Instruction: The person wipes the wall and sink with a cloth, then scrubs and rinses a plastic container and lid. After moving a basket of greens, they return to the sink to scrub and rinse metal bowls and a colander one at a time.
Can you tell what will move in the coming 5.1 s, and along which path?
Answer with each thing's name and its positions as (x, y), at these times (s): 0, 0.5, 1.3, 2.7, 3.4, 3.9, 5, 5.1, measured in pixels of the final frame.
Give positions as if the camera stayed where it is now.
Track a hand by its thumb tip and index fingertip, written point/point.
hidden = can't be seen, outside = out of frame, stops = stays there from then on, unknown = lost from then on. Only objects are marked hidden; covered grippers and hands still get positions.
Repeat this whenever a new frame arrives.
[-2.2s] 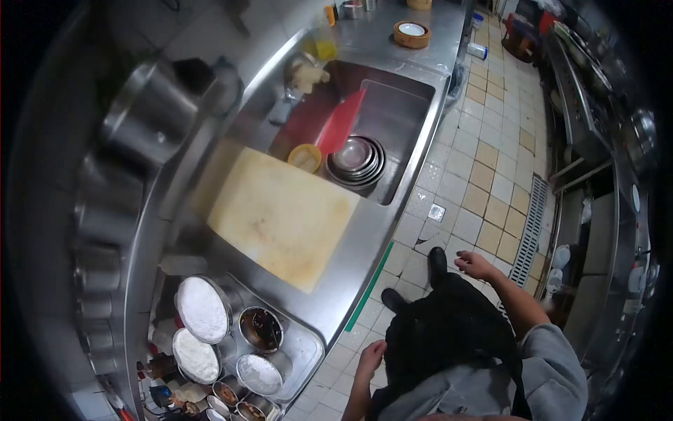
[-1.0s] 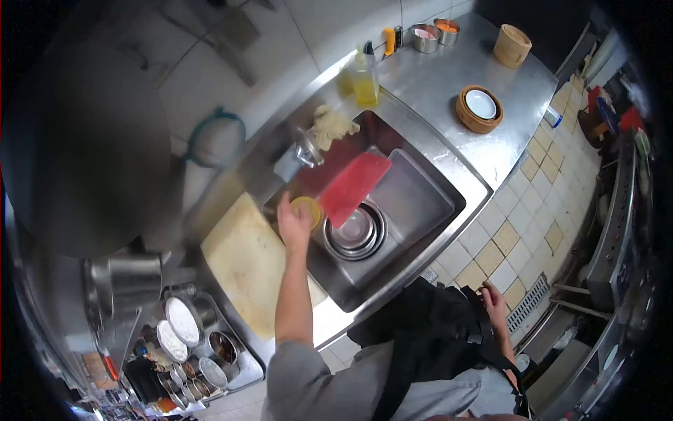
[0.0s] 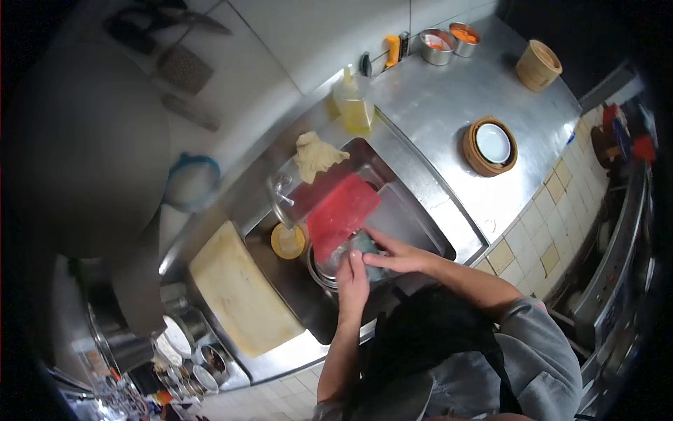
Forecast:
beige cloth: (317, 156) (321, 149) (328, 121) (328, 131) (323, 206) (245, 255) (279, 180) (279, 178)
gray and green sponge: (367, 256) (444, 231) (444, 226) (444, 223) (438, 225) (428, 228) (398, 226) (394, 231)
left hand: (358, 252)/(355, 243) (327, 159)/(312, 137) (331, 137)/(331, 119) (357, 141)/(333, 133) (302, 215)/(299, 213) (230, 252)/(231, 249) (250, 177)/(271, 177) (249, 170)/(270, 175)
right hand: (367, 257)/(362, 230) (436, 232)/(429, 212) (435, 225)/(431, 207) (434, 236)/(433, 207) (429, 238)/(427, 209) (417, 240)/(420, 211) (387, 237)/(392, 212) (383, 238)/(387, 215)

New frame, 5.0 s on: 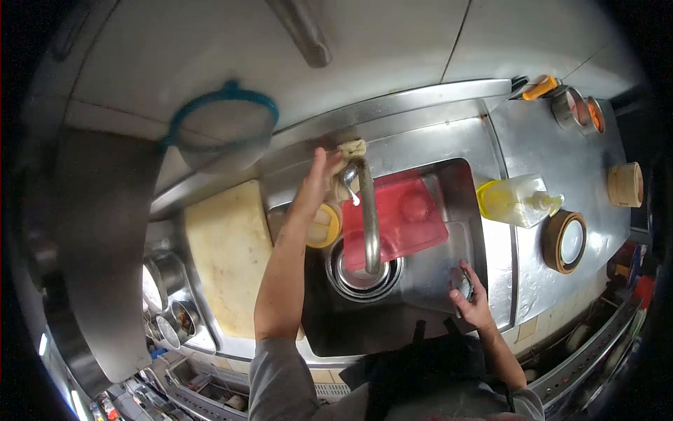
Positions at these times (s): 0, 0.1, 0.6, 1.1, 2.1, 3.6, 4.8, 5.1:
beige cloth: (347, 161) (349, 160) (356, 160) (353, 165) (400, 146) (460, 135) outside (508, 52)
gray and green sponge: (462, 285) (453, 286) (392, 288) (458, 301) (476, 283) (478, 292) (485, 290) (477, 285)
left hand: (317, 148)/(338, 154) (321, 139)/(339, 151) (347, 147)/(357, 142) (399, 173)/(369, 143) (426, 151)/(386, 142) (457, 153)/(439, 126) (500, 13)/outside (510, 76)/(531, 61)
right hand: (449, 295)/(460, 265) (442, 293)/(452, 263) (385, 305)/(381, 268) (448, 319)/(450, 281) (467, 295)/(469, 262) (466, 305)/(471, 271) (477, 305)/(480, 271) (469, 299)/(470, 263)

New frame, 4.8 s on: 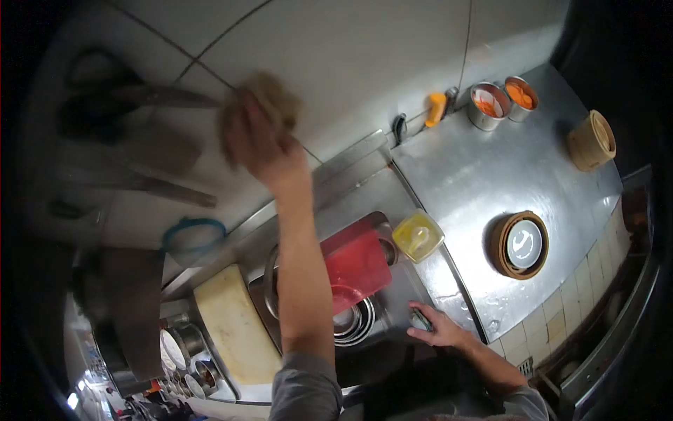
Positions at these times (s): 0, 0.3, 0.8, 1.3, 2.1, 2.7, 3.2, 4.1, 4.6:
beige cloth: (263, 111) (348, 118) (220, 139) (366, 179) (381, 207) (384, 186) (368, 156) (433, 162) (433, 162)
yellow dish soap pump bottle: (417, 236) (417, 236) (417, 236) (417, 236) (417, 236) (417, 236) (417, 236) (417, 236) (393, 226)
gray and green sponge: (420, 320) (403, 317) (424, 323) (436, 322) (448, 321) (455, 316) (454, 320) (461, 320) (451, 318)
left hand: (277, 124)/(257, 95) (357, 137)/(372, 110) (229, 156)/(201, 134) (366, 201)/(375, 176) (373, 214)/(378, 195) (368, 201)/(368, 182) (353, 182)/(358, 149) (406, 170)/(373, 136) (405, 242)/(370, 208)
right hand: (410, 334)/(412, 303) (394, 331)/(394, 299) (413, 333)/(416, 304) (423, 331)/(426, 304) (439, 327)/(443, 303) (445, 323)/(450, 298) (447, 326)/(450, 302) (452, 325)/(459, 299) (448, 319)/(445, 297)

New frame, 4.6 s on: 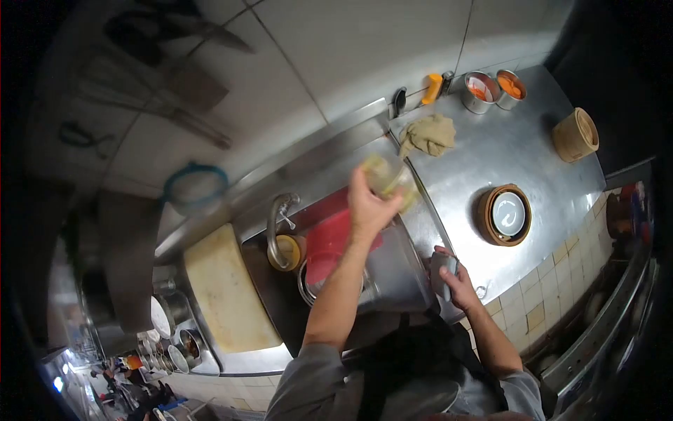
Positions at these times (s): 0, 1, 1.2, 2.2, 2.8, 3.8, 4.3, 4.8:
yellow dish soap pump bottle: (390, 182) (353, 154) (351, 151) (355, 141) (357, 155) stops
gray and green sponge: (443, 273) (376, 171) (370, 162) (372, 153) (400, 187) (387, 308) (349, 301) (339, 278)
red plastic lid: (334, 243) (334, 243) (334, 243) (334, 243) (334, 243) (281, 323) (296, 291) (286, 293)
left hand: (403, 191)/(373, 159) (359, 127)/(366, 129) (349, 119)/(355, 126) (346, 123)/(351, 119) (351, 230)/(340, 211) (299, 321)/(305, 314) (314, 295)/(285, 290) (297, 293)/(296, 283)
right hand: (441, 271)/(436, 254) (391, 147)/(363, 149) (385, 137)/(358, 144) (381, 130)/(360, 138) (413, 162)/(390, 163) (384, 299)/(383, 289) (341, 293)/(347, 286) (328, 278)/(332, 270)

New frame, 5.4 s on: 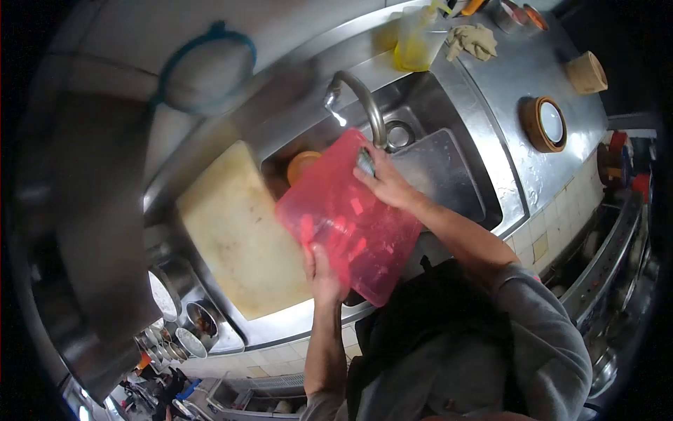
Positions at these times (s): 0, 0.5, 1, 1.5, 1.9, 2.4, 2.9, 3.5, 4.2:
gray and green sponge: (366, 162) (330, 198) (349, 249) (368, 173) (374, 203) (395, 213) (376, 217) (469, 189) (463, 177)
red plastic lid: (348, 218) (347, 230) (373, 213) (342, 233) (324, 221) (332, 227) (340, 217) (375, 212) (391, 206)
left hand: (310, 241)/(309, 218) (308, 247)/(310, 228) (317, 240)/(325, 222) (293, 259)/(307, 236) (280, 254)/(280, 227) (281, 277)/(277, 251) (290, 263)/(290, 234) (332, 234)/(309, 229) (405, 185)/(393, 157)
right hand: (354, 173)/(357, 146) (327, 213)/(319, 175) (350, 259)/(328, 229) (358, 201)/(354, 165) (369, 216)/(368, 183) (389, 225)/(387, 193) (373, 229)/(366, 194) (464, 198)/(467, 180) (460, 187)/(456, 182)

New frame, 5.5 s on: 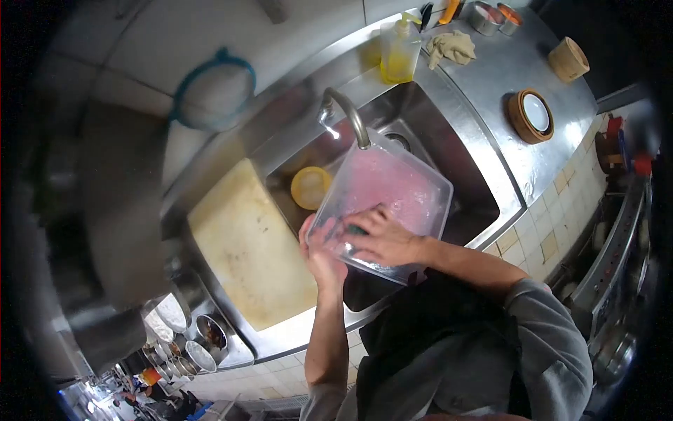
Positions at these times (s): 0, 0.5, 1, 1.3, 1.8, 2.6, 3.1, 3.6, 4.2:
gray and green sponge: (357, 227) (360, 196) (393, 227) (419, 153) (356, 82) (369, 87) stops
clear plastic container: (382, 207) (365, 213) (352, 205) (353, 225) (369, 236) (424, 191) (410, 197) (400, 208) (368, 222)
chrome faucet lever: (331, 129) (331, 129) (331, 129) (331, 129) (331, 129) (331, 129) (328, 122) (323, 115) (323, 115)
left hand: (316, 228)/(312, 218) (299, 230)/(299, 217) (290, 243)/(286, 232) (298, 271)/(288, 258) (322, 273)/(314, 263) (328, 122)/(327, 129) (315, 118)/(334, 122) (380, 148)/(379, 152) (322, 203)/(314, 196)
right hand: (357, 248)/(345, 228) (352, 202)/(349, 180) (395, 243)/(376, 216) (423, 166)/(408, 137) (363, 98)/(347, 71) (472, 193)/(469, 175) (460, 204)/(458, 191) (446, 213)/(444, 200) (420, 216)/(413, 215)

